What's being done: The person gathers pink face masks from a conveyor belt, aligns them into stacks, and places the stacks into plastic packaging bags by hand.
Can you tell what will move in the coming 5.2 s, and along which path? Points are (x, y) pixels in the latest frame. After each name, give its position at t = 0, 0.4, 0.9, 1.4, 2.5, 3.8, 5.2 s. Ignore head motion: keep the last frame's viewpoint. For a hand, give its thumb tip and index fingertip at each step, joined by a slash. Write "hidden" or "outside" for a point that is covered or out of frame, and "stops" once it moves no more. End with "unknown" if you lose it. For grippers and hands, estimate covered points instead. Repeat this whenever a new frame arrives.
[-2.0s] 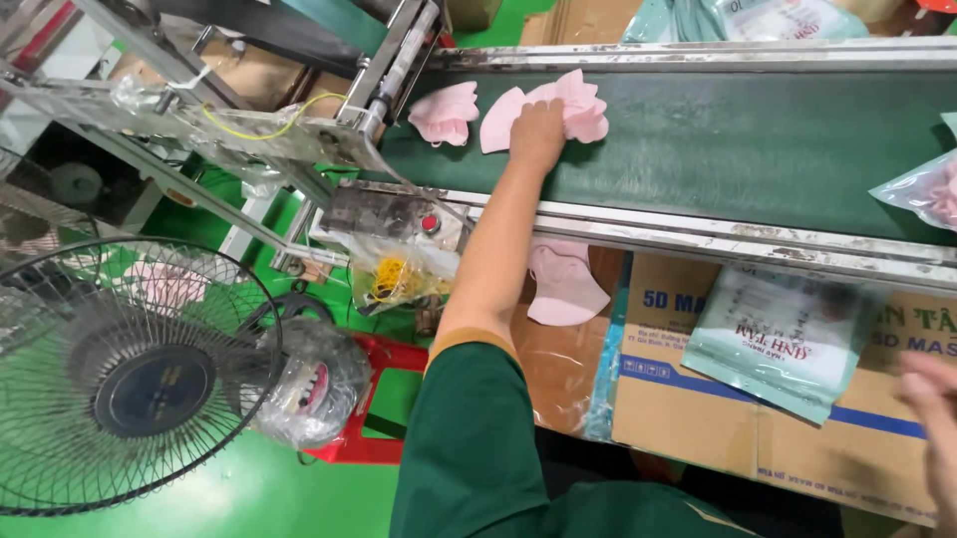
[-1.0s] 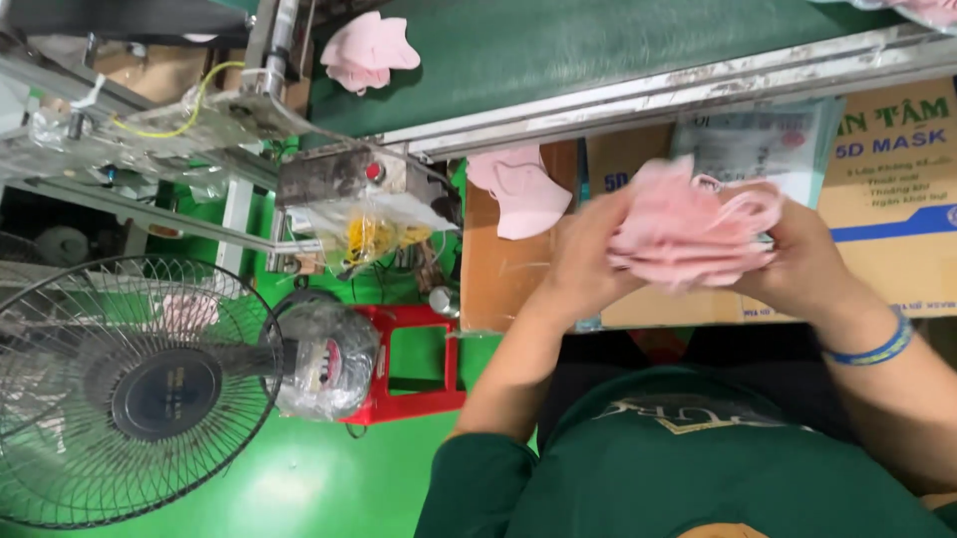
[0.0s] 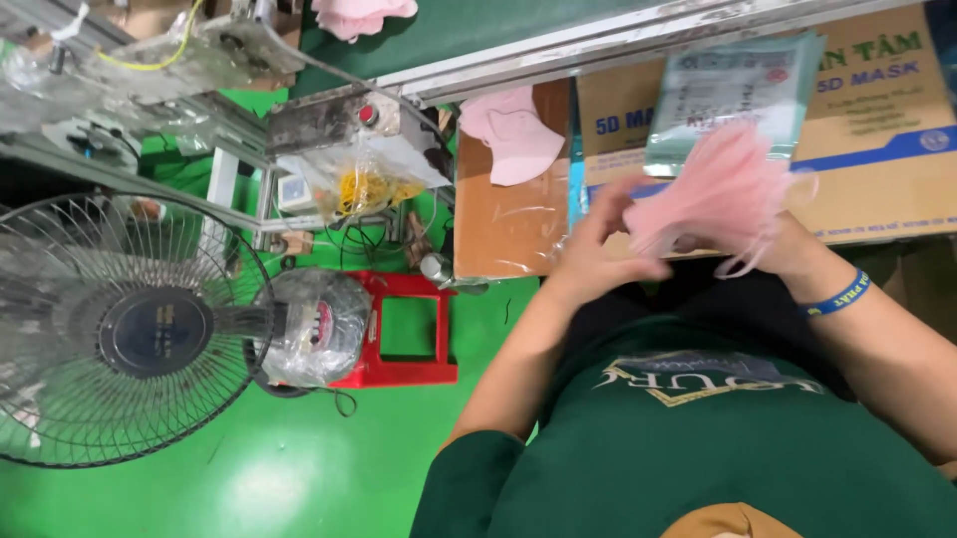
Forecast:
stack of pink masks: (715, 194) (642, 291) (726, 250) (649, 163) (748, 215) (697, 188) outside
stack of pink masks: (362, 15) (362, 15) (362, 15) (362, 15) (362, 15) (362, 15) (682, 133)
teal plastic mask bag: hidden (732, 113) (749, 106) (780, 144) (781, 220) (711, 186) outside
left hand: (674, 265)/(656, 194) (582, 307)/(603, 295) (702, 252)/(709, 180) (644, 190)/(657, 166) (705, 251)/(705, 255) (661, 196)/(656, 184) (605, 139)/(567, 29)
right hand: (704, 233)/(691, 212) (724, 177)/(715, 158) (727, 156)/(729, 136) (736, 136)/(722, 117) (711, 215)/(711, 198) (751, 185)/(741, 174) (700, 161)/(696, 138)

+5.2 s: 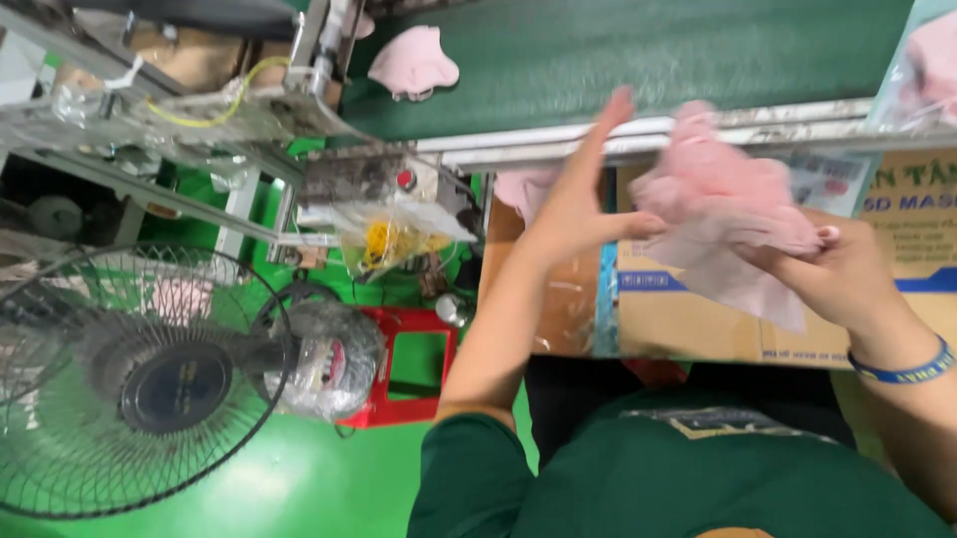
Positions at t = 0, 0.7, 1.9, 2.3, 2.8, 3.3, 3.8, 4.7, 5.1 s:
stack of pink masks: (721, 209) (652, 261) (678, 302) (742, 291) (768, 300) (730, 317) (718, 297) (731, 229) (746, 237)
teal plastic mask bag: hidden hidden hidden hidden (794, 178) (768, 190) (757, 228) (803, 216) (740, 234)
left hand: (663, 220)/(638, 114) (649, 296)/(624, 205) (657, 294)/(657, 258) (684, 322)/(671, 247) (729, 370)/(735, 261) (706, 316)/(727, 254) (678, 293)/(700, 272) (690, 259)/(696, 240) (691, 275)/(713, 261)
right hand: (751, 248)/(747, 225) (665, 284)/(661, 243) (711, 307)/(698, 278) (717, 326)/(705, 302) (727, 326)/(717, 300) (748, 260)/(753, 245) (762, 230)/(744, 222) (705, 280)/(710, 224) (690, 314)/(677, 260)

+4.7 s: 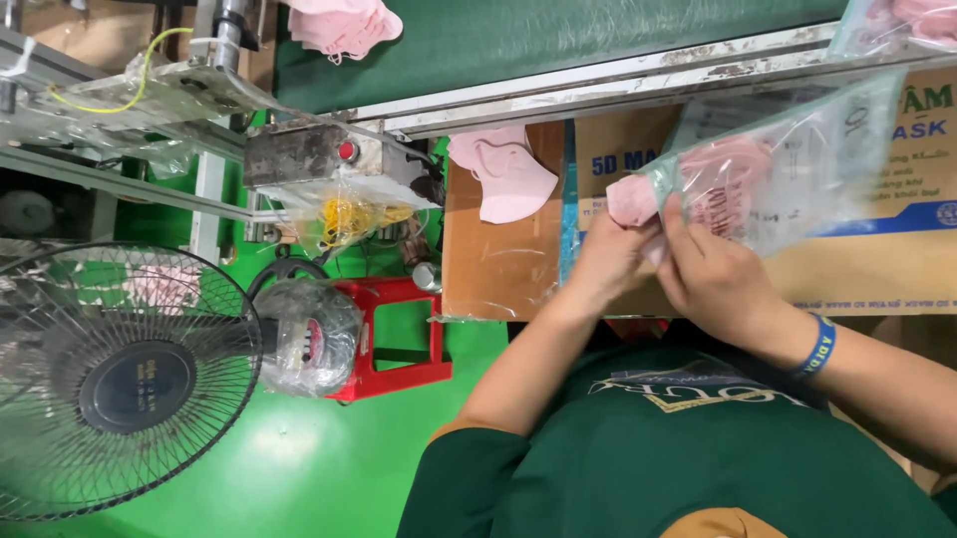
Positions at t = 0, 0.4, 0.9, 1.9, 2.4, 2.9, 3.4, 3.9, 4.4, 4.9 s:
stack of pink masks: (703, 187) (715, 197) (731, 293) (743, 276) (785, 118) outside stops
stack of pink masks: (341, 25) (341, 25) (341, 25) (341, 25) (341, 25) outside outside outside (586, 159) (658, 178)
teal plastic mask bag: (770, 172) (709, 194) (726, 276) (734, 264) outside stops
left hand: (667, 220)/(673, 198) (671, 235)/(695, 217) (675, 261)/(668, 233) (653, 274)/(659, 260) (571, 86)/(551, 68) outside outside outside (570, 170)/(574, 166) (600, 206)/(588, 167)
right hand: (680, 243)/(680, 184) (665, 282)/(646, 227) (734, 254)/(718, 231) (793, 239)/(781, 230) unknown

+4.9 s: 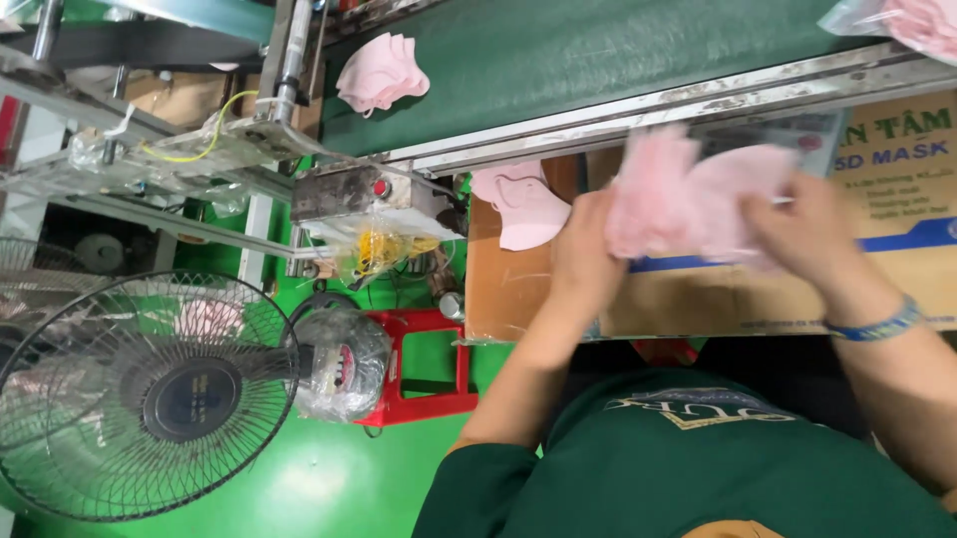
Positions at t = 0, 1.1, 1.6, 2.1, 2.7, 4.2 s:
stack of pink masks: (688, 202) (677, 219) (625, 217) (635, 265) (652, 279) (707, 293)
left hand: (630, 230)/(616, 193) (669, 259)/(662, 184) (631, 257)/(625, 224) (648, 304)/(616, 233) (649, 309)/(630, 242) (679, 293)/(708, 220)
right hand: (742, 194)/(734, 188) (704, 230)/(712, 217) (674, 253)/(693, 170) (655, 317)/(648, 229) (666, 296)/(657, 257) (737, 219)/(741, 210)

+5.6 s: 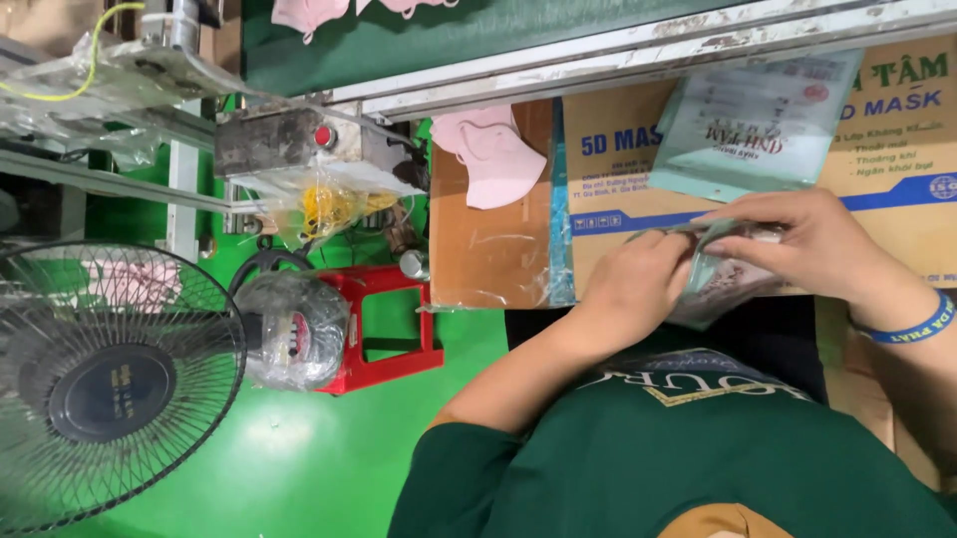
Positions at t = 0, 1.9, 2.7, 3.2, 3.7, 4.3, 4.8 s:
stack of pink masks: (733, 275) hidden hidden hidden hidden outside outside
stack of pink masks: (404, 4) (404, 4) (404, 4) (404, 4) (404, 4) (404, 4) outside
teal plastic mask bag: (728, 272) hidden hidden hidden outside stops
pile of teal plastic bags: (755, 127) (755, 127) (755, 127) (780, 120) (869, 129) (762, 161) (759, 138)
left hand: (698, 270)/(699, 247) (645, 208)/(639, 176) (570, 242)/(559, 219) (566, 244)/(551, 219) (568, 236)/(554, 216) (536, 123)/(516, 83) outside

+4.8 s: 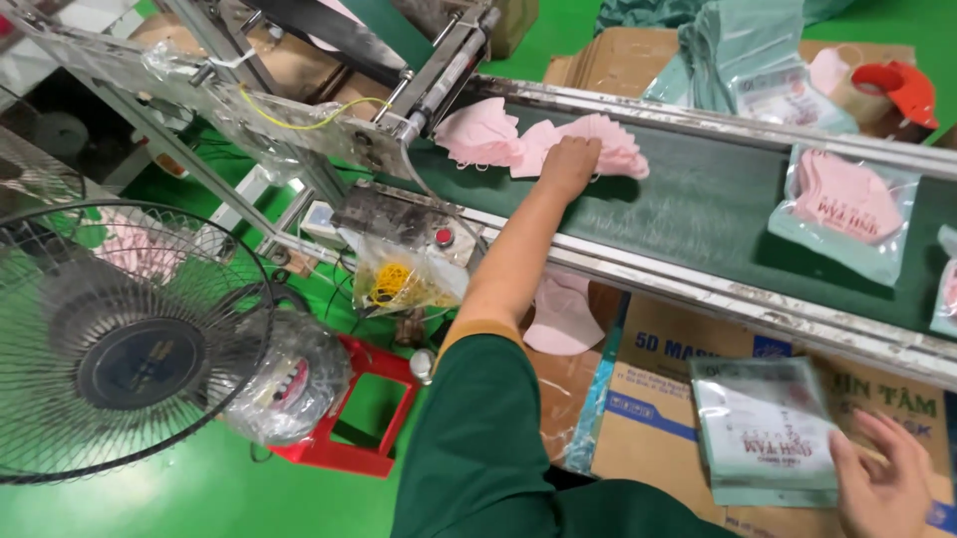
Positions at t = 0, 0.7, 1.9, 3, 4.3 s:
stack of pink masks: (591, 149) (673, 460) (616, 469) outside (717, 466)
teal plastic mask bag: hidden hidden (750, 453) (746, 435) (723, 473)
left hand: (592, 159)/(593, 148) (632, 438)/(622, 353) (595, 469)/(591, 432) outside/(689, 499) (672, 489)/(692, 478)
right hand: (839, 440)/(864, 427) (698, 496)/(692, 462) (617, 490)/(612, 451) (703, 494)/(707, 471) (677, 528)/(683, 485)

